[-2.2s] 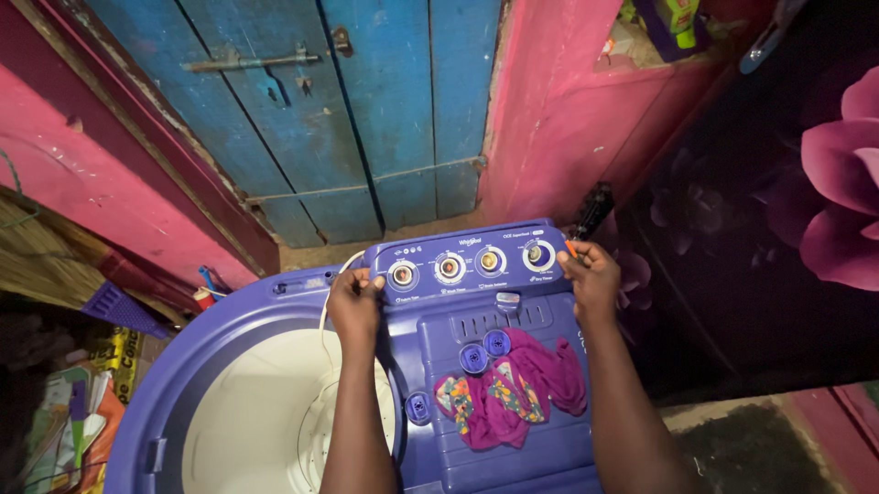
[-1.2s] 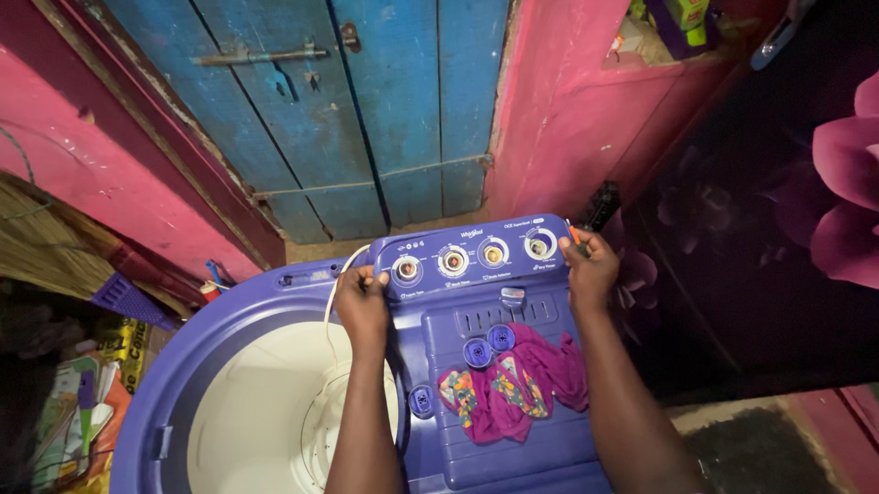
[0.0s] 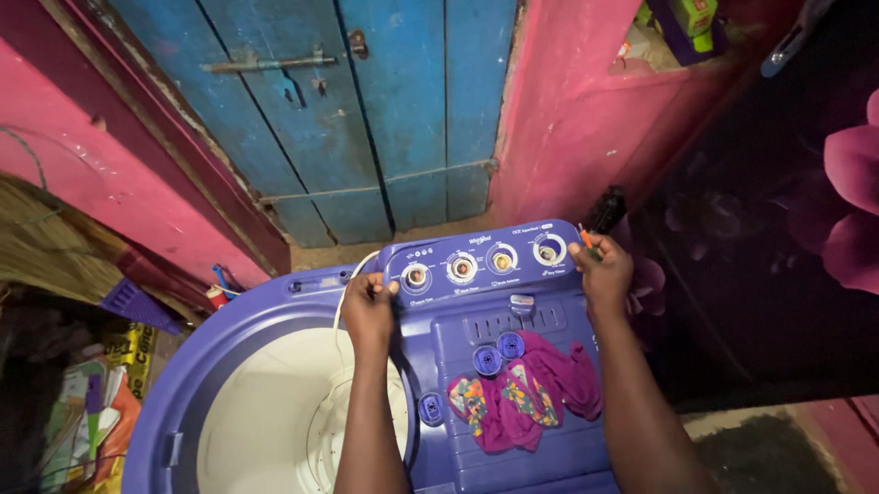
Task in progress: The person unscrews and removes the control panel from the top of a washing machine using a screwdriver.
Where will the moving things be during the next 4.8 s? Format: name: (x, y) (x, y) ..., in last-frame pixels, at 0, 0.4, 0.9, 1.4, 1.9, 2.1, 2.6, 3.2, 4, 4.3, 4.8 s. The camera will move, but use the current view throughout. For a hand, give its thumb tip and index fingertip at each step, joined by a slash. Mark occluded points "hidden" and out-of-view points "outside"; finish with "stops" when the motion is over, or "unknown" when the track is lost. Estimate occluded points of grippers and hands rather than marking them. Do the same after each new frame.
orange and green screwdriver: (589, 242) (586, 249) (588, 257) (586, 247) (581, 244) (585, 238) (481, 312) (475, 310) (471, 307) stops
right hand: (568, 247)/(575, 238) (571, 257)/(576, 247) (574, 266)/(577, 258) (570, 256)/(574, 248) (569, 250)/(573, 239) (575, 250)/(584, 232) (485, 316)/(484, 305) (477, 313)/(482, 312) (472, 309)/(477, 311) (470, 310)/(475, 307) (464, 310)/(469, 305)

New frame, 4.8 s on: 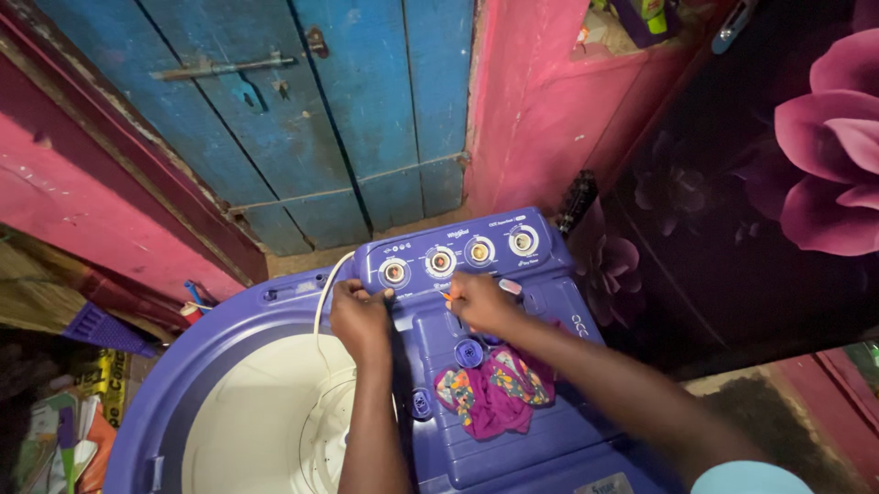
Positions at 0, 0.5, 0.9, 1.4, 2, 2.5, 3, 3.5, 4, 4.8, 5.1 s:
orange and green screwdriver: (452, 298) (456, 296) (453, 302) (444, 301) (440, 301) (445, 302) (469, 284) (460, 276) (429, 234) (463, 248) (565, 239)
left hand: (390, 292)/(361, 289) (390, 299)/(362, 287) (383, 291)/(372, 294) (388, 286)/(384, 303) (383, 284)/(377, 295) (385, 285)/(368, 299) (381, 286)/(364, 294) (391, 288)/(367, 255) (388, 284)/(368, 260) (376, 272)/(366, 262) (369, 269)/(362, 266)
right hand: (452, 301)/(457, 296) (453, 300)/(461, 292) (451, 304)/(456, 298) (444, 307)/(449, 303) (445, 305)/(446, 302) (446, 304)/(451, 296) (464, 285)/(470, 277) (442, 281)/(443, 258) (427, 248)/(424, 231) (443, 255)/(453, 239) (542, 238)/(559, 223)

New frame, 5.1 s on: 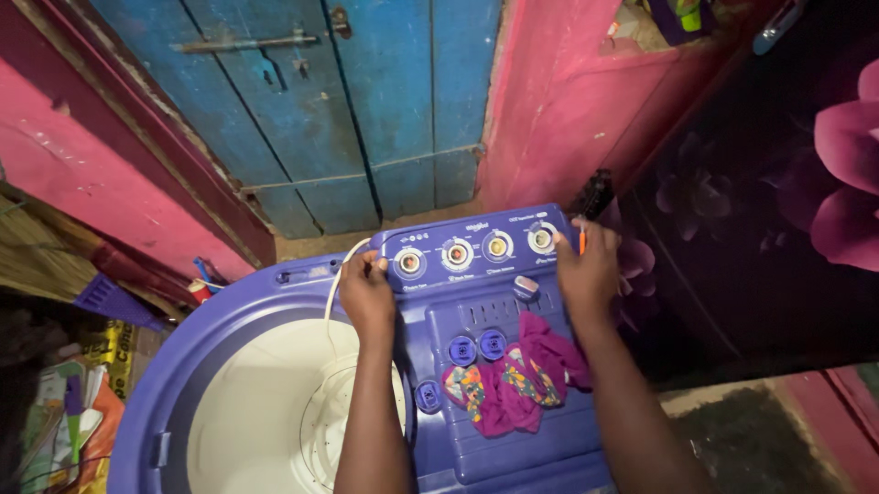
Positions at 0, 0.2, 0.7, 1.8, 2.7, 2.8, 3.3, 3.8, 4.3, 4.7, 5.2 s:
orange and green screwdriver: (582, 242) (579, 239) (590, 240) (520, 289) (506, 293) (493, 296) (485, 296) (469, 290) (450, 295) (476, 311) (498, 309)
left hand: (382, 261)/(375, 257) (383, 262)/(375, 258) (413, 286)/(374, 248) (490, 284)/(486, 225) (434, 305)/(416, 215) (426, 306)/(409, 220) (430, 304)/(407, 220) (435, 299)/(408, 219) (435, 299)/(406, 219) (428, 303)/(409, 225) (402, 256)/(398, 231)
right hand: (558, 239)/(577, 225) (551, 235)/(557, 233) (571, 225)/(571, 232) (522, 293)/(524, 288) (508, 293)/(512, 292) (498, 295)/(503, 297) (484, 296)/(490, 295) (467, 294)/(473, 288) (455, 299)/(460, 292) (473, 312)/(481, 302) (489, 307)/(491, 295)

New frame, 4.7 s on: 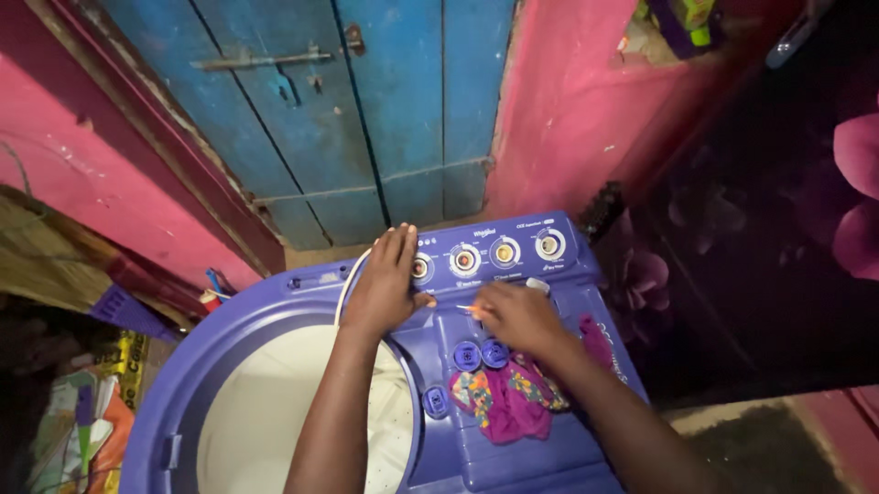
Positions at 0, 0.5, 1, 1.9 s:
purple control panel faceplate: (485, 255) (484, 256) (482, 246) (479, 277)
orange and green screwdriver: (479, 313) (502, 311) (511, 309) (511, 309)
left hand: (431, 305)/(412, 227) (406, 258)/(401, 234) (392, 237)/(393, 225) (356, 294)/(363, 287)
right hand: (477, 314)/(484, 304) (493, 309)/(495, 297) (571, 234)/(580, 217) (603, 263)/(576, 219)

